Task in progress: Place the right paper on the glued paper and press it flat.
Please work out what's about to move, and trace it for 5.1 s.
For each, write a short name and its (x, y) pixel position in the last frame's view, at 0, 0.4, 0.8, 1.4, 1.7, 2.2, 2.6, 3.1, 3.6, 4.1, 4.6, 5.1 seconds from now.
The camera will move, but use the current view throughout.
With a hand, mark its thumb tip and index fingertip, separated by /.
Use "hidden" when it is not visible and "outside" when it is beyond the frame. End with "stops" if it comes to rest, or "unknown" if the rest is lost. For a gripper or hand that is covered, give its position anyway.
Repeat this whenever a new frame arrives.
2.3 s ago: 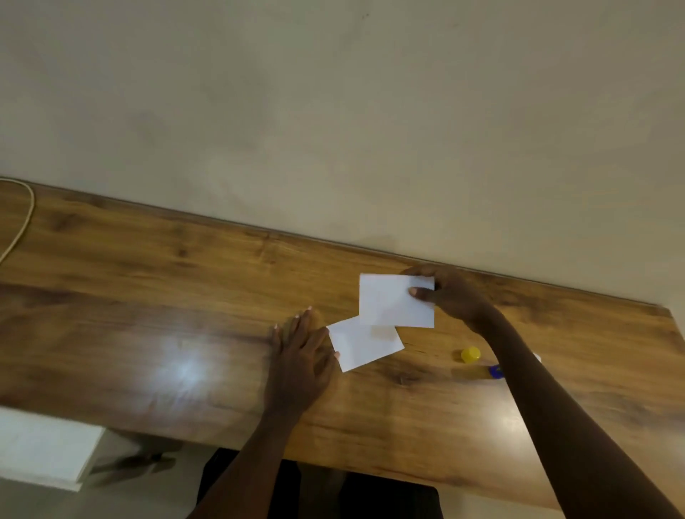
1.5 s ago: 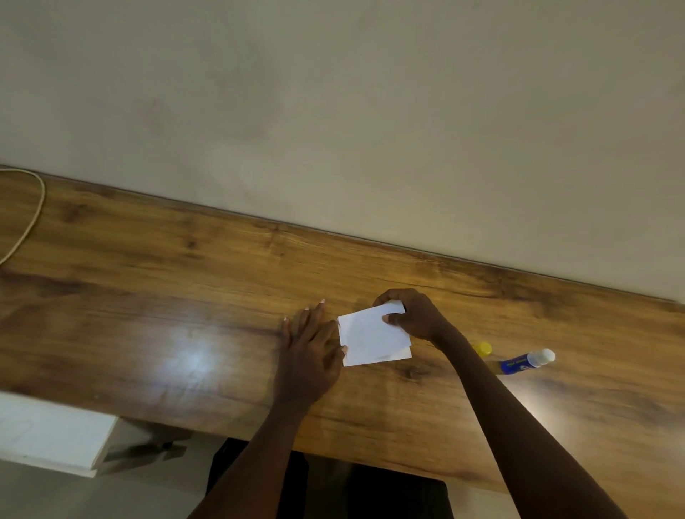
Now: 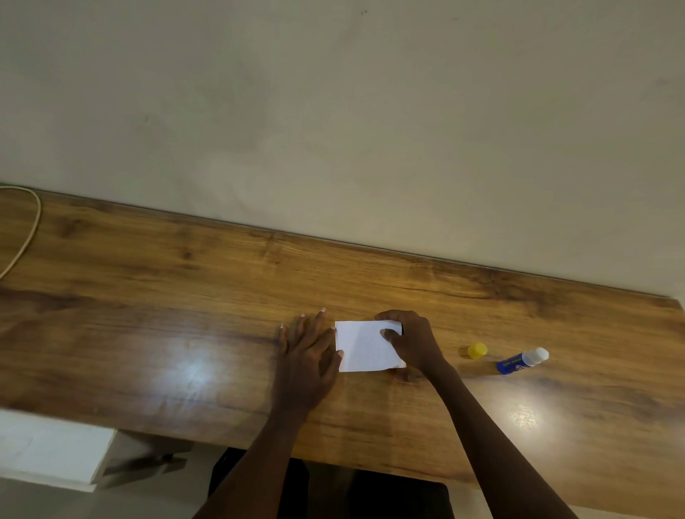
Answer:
white paper sheet: (369, 346) (368, 346) (370, 346) (370, 346) (370, 346) (370, 346) (370, 346) (370, 346) (371, 348) (379, 321) (385, 288) (383, 290)
left hand: (337, 348)/(331, 322) (338, 355)/(330, 330) (338, 357)/(330, 331) (339, 356)/(338, 334) (340, 355)/(338, 333) (340, 355)/(338, 333) (337, 354)/(337, 330) (338, 352)/(338, 331) (336, 355)/(337, 332) (332, 338)/(326, 303) stops
right hand: (383, 325)/(380, 313) (384, 332)/(389, 310) (375, 367)/(377, 340) (361, 382)/(364, 339) (390, 356)/(395, 326) (378, 411)/(390, 376) (340, 388)/(342, 366) (368, 334)/(374, 305) (385, 321)/(376, 310) (404, 321)/(402, 317) (405, 296)/(409, 289) (402, 299)/(408, 284)

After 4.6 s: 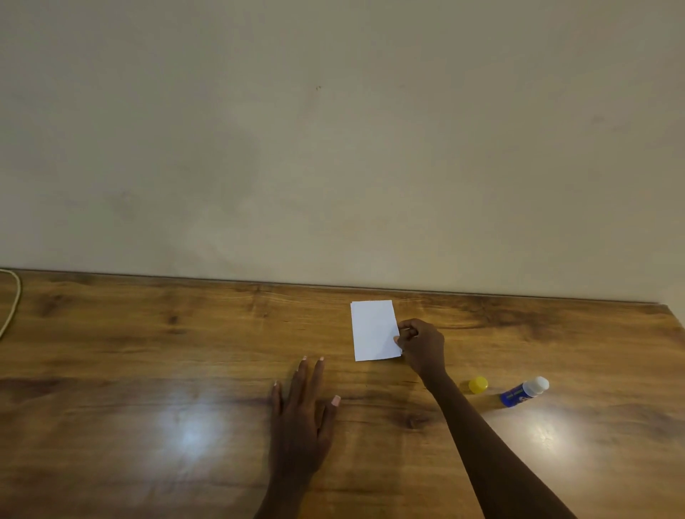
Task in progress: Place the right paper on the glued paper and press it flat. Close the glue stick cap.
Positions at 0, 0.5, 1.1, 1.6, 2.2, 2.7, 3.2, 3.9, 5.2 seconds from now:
blue glue stick: (523, 392) (523, 392) (523, 392) (523, 392) (516, 392) (498, 301) (552, 13) hidden hidden
yellow glue stick cap: (477, 384) (477, 384) (477, 384) (477, 384) (474, 387) (411, 270) outside hidden hidden
left hand: (335, 395)/(317, 356) (335, 395)/(319, 358) (342, 399)/(320, 361) (412, 406)/(372, 350) (468, 387)/(470, 359) (418, 273)/(410, 259) outside unknown
right hand: (398, 335)/(400, 327) (394, 338)/(398, 322) (430, 342)/(424, 330) (583, 362)/(600, 323) (512, 405)/(517, 385) (490, 310)/(495, 300) (537, 17)/(535, 9) unknown

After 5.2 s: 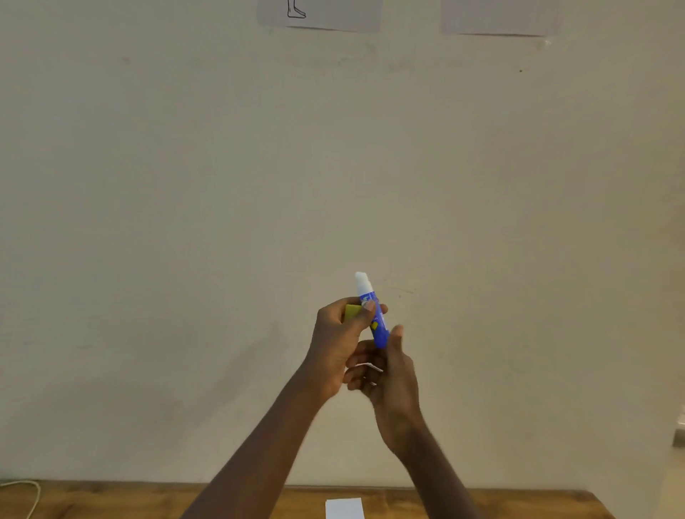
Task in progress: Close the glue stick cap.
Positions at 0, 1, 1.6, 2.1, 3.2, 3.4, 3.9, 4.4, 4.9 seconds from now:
blue glue stick: (372, 311) (365, 328) (363, 316) (372, 316) (363, 335) (379, 334) (374, 340) (359, 353) (366, 347)
yellow glue stick cap: (352, 314) (346, 330) (339, 317) (343, 315) (338, 337) (350, 326) (351, 342) (338, 314) (354, 313)
left hand: (375, 303)/(386, 308) (367, 314)/(368, 316) (365, 305)/(371, 305) (371, 303)/(377, 298) (362, 317)/(358, 318) (374, 318)/(387, 316) (368, 322)/(364, 328) (329, 295)/(359, 285) (365, 302)/(386, 325)
right hand: (385, 326)/(353, 345) (378, 337)/(376, 366) (382, 328)/(354, 355) (377, 330)/(355, 344) (363, 354)/(366, 367) (397, 338)/(366, 365) (373, 354)/(381, 365) (372, 366)/(357, 367) (374, 356)/(362, 369)

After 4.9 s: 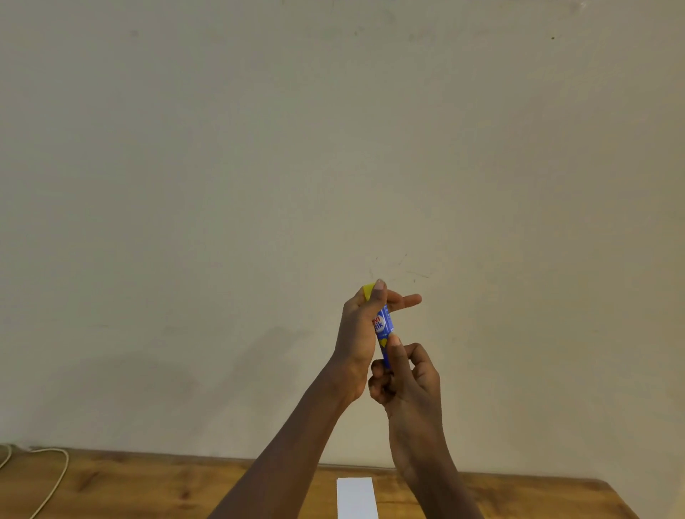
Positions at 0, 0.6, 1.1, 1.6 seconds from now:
blue glue stick: (382, 329) (382, 355) (416, 463) outside
yellow glue stick cap: (370, 293) (376, 318) (420, 444) (431, 505)
left hand: (381, 284)/(402, 308) (389, 310)/(409, 330) (357, 514)/(330, 478) outside
right hand: (389, 339)/(377, 352) (377, 358)/(374, 368) (414, 471)/(416, 467) outside/(426, 518)

